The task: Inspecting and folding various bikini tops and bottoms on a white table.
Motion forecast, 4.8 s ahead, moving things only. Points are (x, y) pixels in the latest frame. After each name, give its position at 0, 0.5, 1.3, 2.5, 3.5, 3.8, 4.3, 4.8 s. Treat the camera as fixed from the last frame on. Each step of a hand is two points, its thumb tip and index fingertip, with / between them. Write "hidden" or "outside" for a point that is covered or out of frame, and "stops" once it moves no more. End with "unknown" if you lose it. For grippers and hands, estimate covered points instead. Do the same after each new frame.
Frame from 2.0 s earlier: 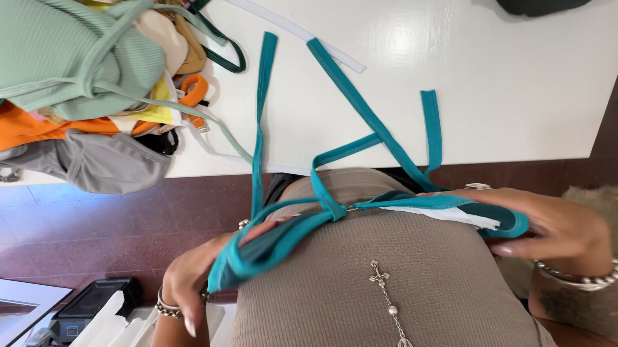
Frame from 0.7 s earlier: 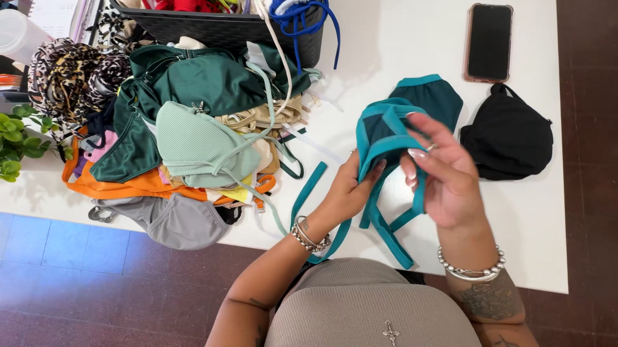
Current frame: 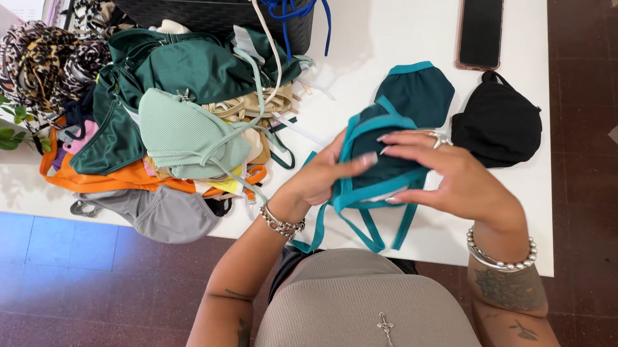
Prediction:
teal bikini top with turquoise trim: (381, 159) (375, 146) (404, 200) (391, 150) (360, 157) (347, 177) (382, 190) (394, 124)
left hand: (368, 159)/(373, 125) (342, 119)/(354, 108) (394, 197)/(411, 156) (380, 98)/(386, 79) (358, 120)/(357, 78) (359, 146)/(367, 94) (403, 167)/(409, 100) (375, 97)/(365, 72)
right hand: (394, 202)/(383, 151) (386, 187)/(386, 182) (401, 192)/(408, 101) (469, 146)/(401, 112) (401, 154)/(398, 124) (505, 91)/(491, 94) (455, 121)/(423, 75) (406, 132)/(422, 119)

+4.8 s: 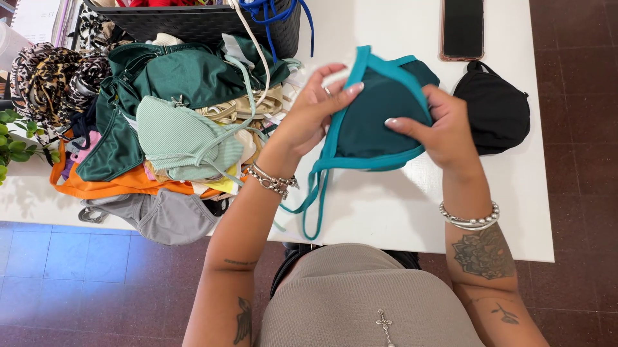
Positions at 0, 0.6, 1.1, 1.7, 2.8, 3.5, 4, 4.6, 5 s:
teal bikini top with turquoise trim: (377, 116) (371, 99) (371, 120) (405, 111) (387, 154) (364, 171) (398, 115) (402, 84) (393, 71)
left hand: (354, 91)/(346, 68) (356, 117)/(350, 73) (348, 91)/(356, 67) (389, 111)/(377, 23) (374, 157)/(407, 111) (356, 172)/(327, 170) (382, 99)/(366, 102) (382, 102)/(369, 81) (390, 96)/(377, 71)
right hand: (389, 123)/(404, 110) (386, 131)/(388, 114) (388, 154)/(382, 146) (401, 179)/(397, 110) (399, 150)/(394, 150) (433, 124)/(419, 118) (396, 121)/(395, 101) (406, 83)/(419, 49) (389, 79)/(401, 51)

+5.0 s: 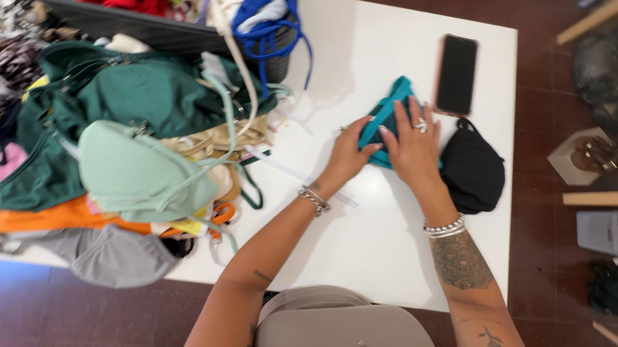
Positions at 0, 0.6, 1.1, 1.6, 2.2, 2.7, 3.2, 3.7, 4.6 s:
teal bikini top with turquoise trim: (386, 120) (401, 138) stops
mint green ribbed bikini top: (143, 173) (143, 173) (147, 182) (284, 221) (296, 244) stops
gold satin bikini bottom: hidden hidden hidden (145, 195) (154, 187) (204, 256) (315, 243) (404, 231) (437, 218)
left hand: (380, 145)/(370, 116) (278, 228)/(268, 199) (145, 221)/(125, 209) (317, 258)/(311, 252) (164, 207)/(119, 194) (258, 263)/(242, 250) (288, 266)/(275, 235) (270, 292)/(248, 283) (294, 199)/(303, 196)
right hand: (383, 130)/(398, 103) (372, 140)/(394, 102) (291, 201)/(287, 164) (295, 218)/(286, 181) (308, 225)/(300, 198) (292, 255)/(278, 224) (371, 195)/(344, 204) (546, 187)/(562, 206) (582, 257)/(599, 233)

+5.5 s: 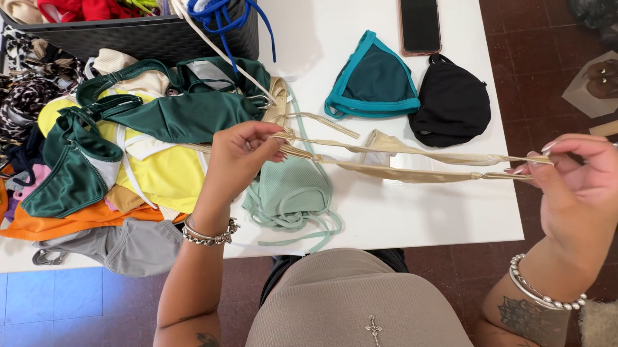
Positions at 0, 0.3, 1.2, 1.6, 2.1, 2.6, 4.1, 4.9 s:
gold satin bikini bottom: (396, 159) (404, 122) (385, 165) (387, 154) (380, 167) (377, 179) (492, 187) (492, 187)
gold satin bikini top: (276, 104) (276, 104) (276, 104) (276, 104) (276, 104) (276, 104) (245, 145) (320, 106)
left hand: (282, 139)/(283, 132) (284, 105)/(283, 98) (365, 199)/(365, 184) (385, 207)/(388, 192) (379, 215)/(386, 189) (350, 213)/(362, 192) (255, 167)/(239, 168) (264, 76)/(274, 63)
right hand: (533, 158)/(556, 151) (575, 122)/(585, 115) (401, 200)/(397, 185) (385, 164)/(371, 163) (391, 141)/(395, 133) (370, 220)/(375, 201) (427, 150)/(426, 129) (311, 144)/(314, 96)

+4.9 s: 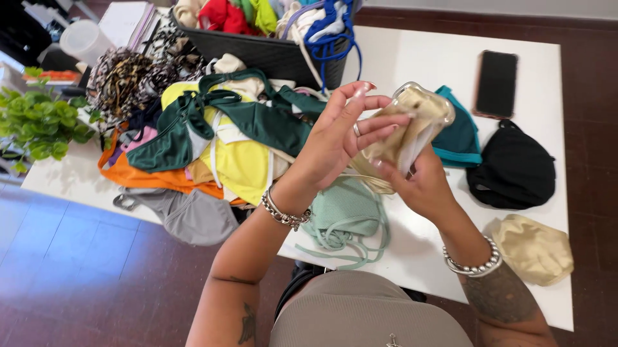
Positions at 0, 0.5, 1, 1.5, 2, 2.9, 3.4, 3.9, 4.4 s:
gold satin bikini top: (406, 130) (425, 165) (422, 118) (451, 121) (484, 134) (484, 185) (472, 157) (607, 179) (564, 254)
left hand: (366, 98)/(372, 91) (442, 139)/(434, 136) (396, 72)/(414, 83) (462, 123)/(455, 93) (473, 101)/(477, 87) (509, 191)/(503, 128) (466, 149)/(461, 137) (580, 220)/(590, 194) (476, 311)/(501, 272)
right hand: (379, 163)/(391, 125) (452, 151)/(443, 131) (502, 147)/(503, 133) (492, 137)/(500, 137) (588, 176)/(556, 118) (483, 172)/(484, 167) (564, 134)/(529, 120) (599, 197)/(596, 169) (553, 254)/(539, 247)

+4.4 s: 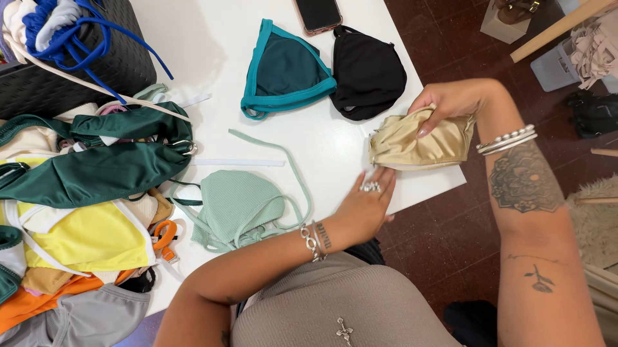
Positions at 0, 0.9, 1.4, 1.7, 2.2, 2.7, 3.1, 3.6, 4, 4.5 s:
gold satin bikini top: (423, 141) (405, 146) (354, 197) stops
dark green satin bikini bottom: (10, 265) (10, 265) (10, 265) (10, 265) outside (206, 211) (222, 133) (281, 126) (323, 123) (370, 123)
left hand: (393, 220)/(395, 176) (403, 208)/(416, 170) (172, 200)/(147, 186) (6, 233)/outside outside (55, 287)/outside (87, 154)/(60, 188) (120, 149)/(131, 136) (144, 157)/(160, 157) (182, 174)/(183, 175)
right hand: (422, 137)/(411, 137) (409, 114)/(404, 95) unknown

